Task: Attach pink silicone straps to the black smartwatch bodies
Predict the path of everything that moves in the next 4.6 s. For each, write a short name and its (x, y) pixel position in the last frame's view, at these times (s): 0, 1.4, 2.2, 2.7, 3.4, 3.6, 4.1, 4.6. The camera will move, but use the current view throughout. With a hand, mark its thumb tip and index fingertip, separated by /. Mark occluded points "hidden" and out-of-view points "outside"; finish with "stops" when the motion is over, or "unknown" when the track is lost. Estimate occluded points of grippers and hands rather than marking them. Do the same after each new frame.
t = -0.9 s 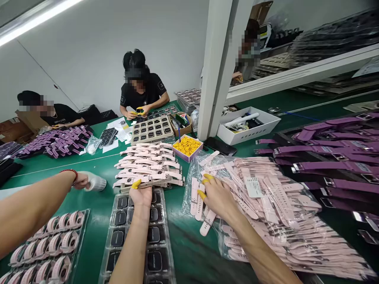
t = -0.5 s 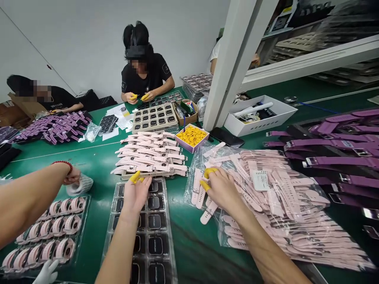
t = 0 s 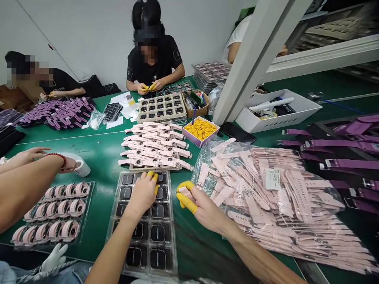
black smartwatch body: hidden (174, 184) (176, 184) (170, 184) (178, 189) (177, 187) (181, 189) (157, 185)
pink perforated strap: hidden (177, 191) (182, 189) (192, 207) (176, 210) (176, 209) (159, 195) (146, 183)
left hand: (156, 183)/(159, 177) (170, 189)/(182, 178) (175, 188)/(183, 178) (172, 184)/(171, 181) (175, 194)/(184, 182) (174, 191)/(182, 180) (179, 195)/(182, 185) (135, 183)/(145, 185)

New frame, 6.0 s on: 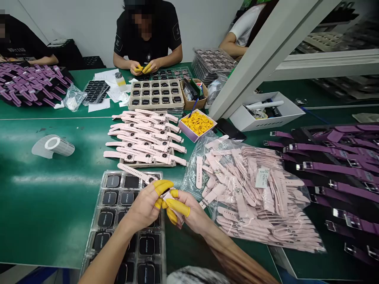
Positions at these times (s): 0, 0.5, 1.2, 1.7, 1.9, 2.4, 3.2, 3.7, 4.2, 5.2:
pink perforated strap: (169, 198) (174, 196) (175, 201) (175, 202) (177, 200) (178, 201) (178, 203) (178, 203) (184, 211) (172, 215)
left hand: (161, 197)/(174, 184) (164, 198)/(173, 181) (165, 201)/(174, 186) (164, 198)/(175, 185) (165, 197)/(174, 183) (167, 200)/(176, 188) (168, 203)/(174, 195) (169, 203)/(179, 189) (170, 199)/(168, 190) (167, 195)/(177, 182)
right hand: (167, 199)/(167, 208) (172, 190)/(171, 200) (169, 192)/(169, 202) (169, 193)/(170, 200) (170, 190)/(171, 198) (170, 193)/(170, 200) (174, 192)/(173, 204) (173, 191)/(170, 203) (174, 196)/(169, 202) (175, 197)/(176, 204)

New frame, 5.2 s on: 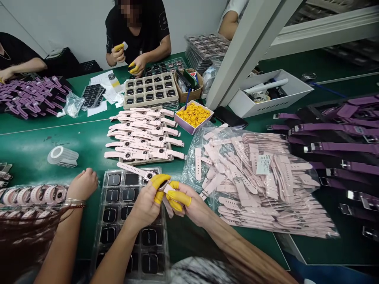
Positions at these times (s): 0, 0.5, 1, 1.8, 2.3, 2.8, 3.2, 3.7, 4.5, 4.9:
black smartwatch body: (163, 185) (165, 188) (142, 186) (130, 178) stops
black smartwatch body: hidden hidden hidden hidden (115, 182) (133, 185) (163, 195) (165, 190) (121, 179) (166, 193)
pink perforated strap: (168, 207) (165, 214) (129, 184) (115, 169) stops
pink buckle strap: (170, 190) (172, 190) (157, 191) (144, 186) stops
pink perforated strap: (198, 164) (198, 164) (198, 164) (196, 167) (188, 179) (176, 198) (168, 204) (177, 201) (153, 194) (162, 203)
pink buckle strap: hidden hidden hidden hidden hidden hidden hidden hidden (178, 187) (172, 198)
left hand: (163, 190)/(171, 176) (164, 195)/(172, 178) (118, 188)/(129, 184) (114, 181)/(110, 183) (116, 183)/(114, 182) (134, 186)/(135, 180) (163, 200)/(172, 186) (164, 198)/(171, 183) (136, 175)/(134, 167) (163, 196)/(174, 185)
right hand: (168, 190)/(171, 197) (168, 190)/(172, 197) (167, 191)/(170, 199) (190, 155)/(200, 157) unknown

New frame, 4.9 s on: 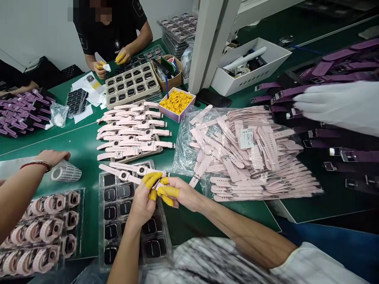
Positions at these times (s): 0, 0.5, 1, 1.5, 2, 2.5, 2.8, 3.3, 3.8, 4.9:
black smartwatch body: (156, 184) (156, 185) (159, 184) (158, 185) (157, 188) (158, 188) (157, 187) (156, 189) (115, 188) (106, 181)
pink perforated strap: (150, 194) (164, 203) (165, 206) (162, 215) (162, 212) (162, 217) (160, 217) hidden hidden (95, 178)
pink buckle strap: (162, 188) (162, 186) (162, 188) (163, 189) (162, 191) (162, 192) (161, 187) (143, 191) (128, 194) (119, 184)
left hand: (155, 187)/(162, 175) (155, 191)/(161, 176) (157, 190)/(162, 177) (158, 194)/(163, 178) (158, 195)/(162, 179) (159, 198)/(163, 180) (158, 197)/(163, 180) (153, 204)/(152, 183) (97, 195)/(105, 190) (141, 200)/(144, 192)

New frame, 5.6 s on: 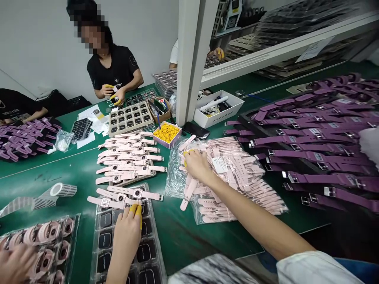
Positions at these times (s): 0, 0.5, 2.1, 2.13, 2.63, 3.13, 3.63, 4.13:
black smartwatch body: hidden (140, 190) (153, 189) (153, 189) (149, 186) (155, 189) (153, 191) hidden
pink perforated strap: (188, 164) (170, 178) (167, 195) (169, 196) (160, 206) (159, 207) (156, 211) hidden
left hand: (136, 217)/(143, 209) (144, 193)/(144, 189) (160, 192)/(160, 183) (160, 191)/(160, 185) (151, 188)/(151, 179) (154, 194)/(160, 182) (152, 196)/(160, 183) (155, 196)/(159, 189)
right hand: (189, 160)/(185, 160) (165, 179)/(162, 179) (163, 187)/(164, 194) (162, 187)/(163, 194) unknown

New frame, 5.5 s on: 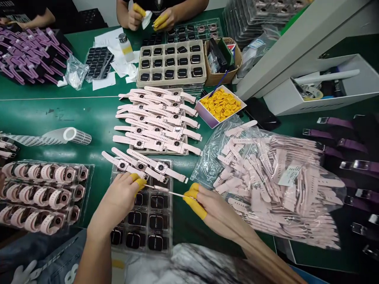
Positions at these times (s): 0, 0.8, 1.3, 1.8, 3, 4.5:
black smartwatch body: hidden (140, 182) (160, 202) hidden (182, 187) (176, 181)
pink perforated strap: (149, 186) (146, 175) stops
pink silicone strap: hidden (215, 191) (223, 186) (226, 182) (184, 195) (192, 192)
left hand: (135, 187)/(147, 185) (136, 189)/(135, 185) (149, 212)/(157, 200) (224, 239)/(229, 239) (178, 192)/(190, 179) (175, 188)/(184, 176)
right hand: (185, 199)/(186, 208) (219, 186)/(211, 181) (236, 186)/(235, 176) (234, 186)/(234, 185) (186, 198)/(183, 204) (189, 188)/(187, 194)

